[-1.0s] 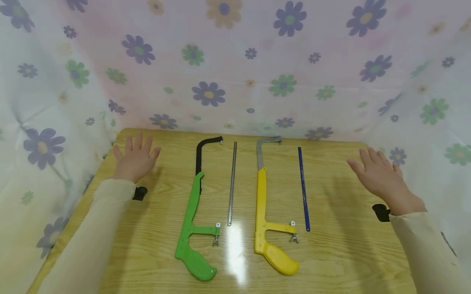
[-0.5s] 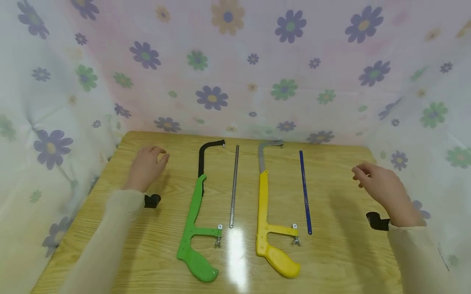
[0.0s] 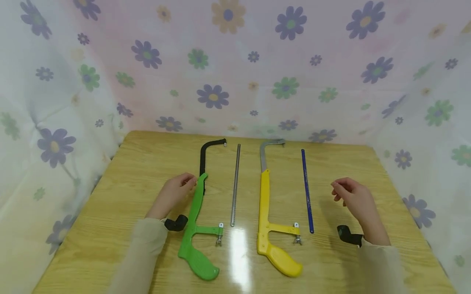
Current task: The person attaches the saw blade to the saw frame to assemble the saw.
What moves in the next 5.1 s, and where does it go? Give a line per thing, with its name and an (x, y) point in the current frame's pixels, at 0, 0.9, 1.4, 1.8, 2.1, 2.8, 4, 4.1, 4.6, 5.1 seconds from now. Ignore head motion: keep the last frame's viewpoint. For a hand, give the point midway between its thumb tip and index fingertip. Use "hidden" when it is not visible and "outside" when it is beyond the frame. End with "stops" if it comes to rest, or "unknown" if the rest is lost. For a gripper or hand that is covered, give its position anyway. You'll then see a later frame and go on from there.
silver saw blade: (236, 184) (236, 184) (236, 184) (236, 184) (236, 183) (240, 184) (246, 184) (246, 184) (251, 183) (241, 190)
left hand: (200, 180) (214, 193) (220, 212) (224, 220) stops
right hand: (337, 185) (280, 184) (245, 192) (238, 201) (239, 200) (246, 199) (246, 201) (246, 200) (252, 196) (251, 201)

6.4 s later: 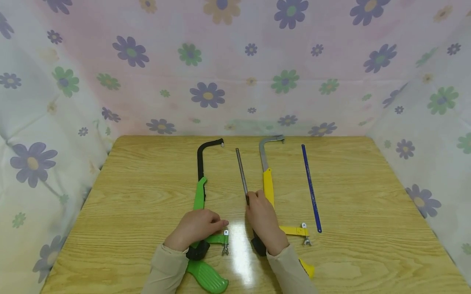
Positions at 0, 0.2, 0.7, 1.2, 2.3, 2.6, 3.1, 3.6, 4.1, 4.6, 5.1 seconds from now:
silver saw blade: (245, 189) (246, 191) (241, 196) (240, 203) (238, 200) (238, 199) (239, 196) (238, 199) (237, 196) (235, 193) (232, 192)
right hand: (253, 201) (254, 204) (253, 206) (253, 208) (253, 209) (253, 207) (253, 205) (251, 207) (251, 207) (243, 201) (237, 198)

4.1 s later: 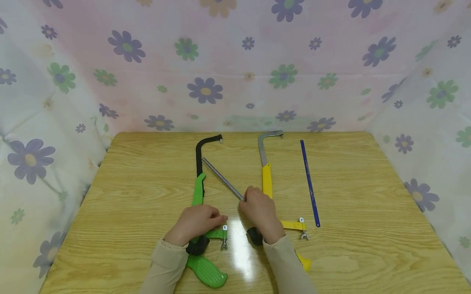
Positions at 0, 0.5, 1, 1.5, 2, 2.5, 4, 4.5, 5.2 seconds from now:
silver saw blade: (235, 192) (234, 189) (231, 187) (228, 186) (226, 183) (226, 182) (225, 181) (224, 184) (224, 185)
right hand: (249, 203) (242, 196) (236, 193) (232, 190) (231, 185) (231, 184) (229, 183) (229, 192) (227, 206)

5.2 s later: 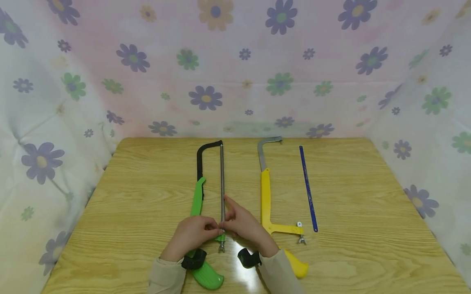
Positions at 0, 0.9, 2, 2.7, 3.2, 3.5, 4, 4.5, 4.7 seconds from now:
right hand: (225, 209) (225, 212) (222, 215) (222, 217) (227, 214) (231, 226) (231, 249) stops

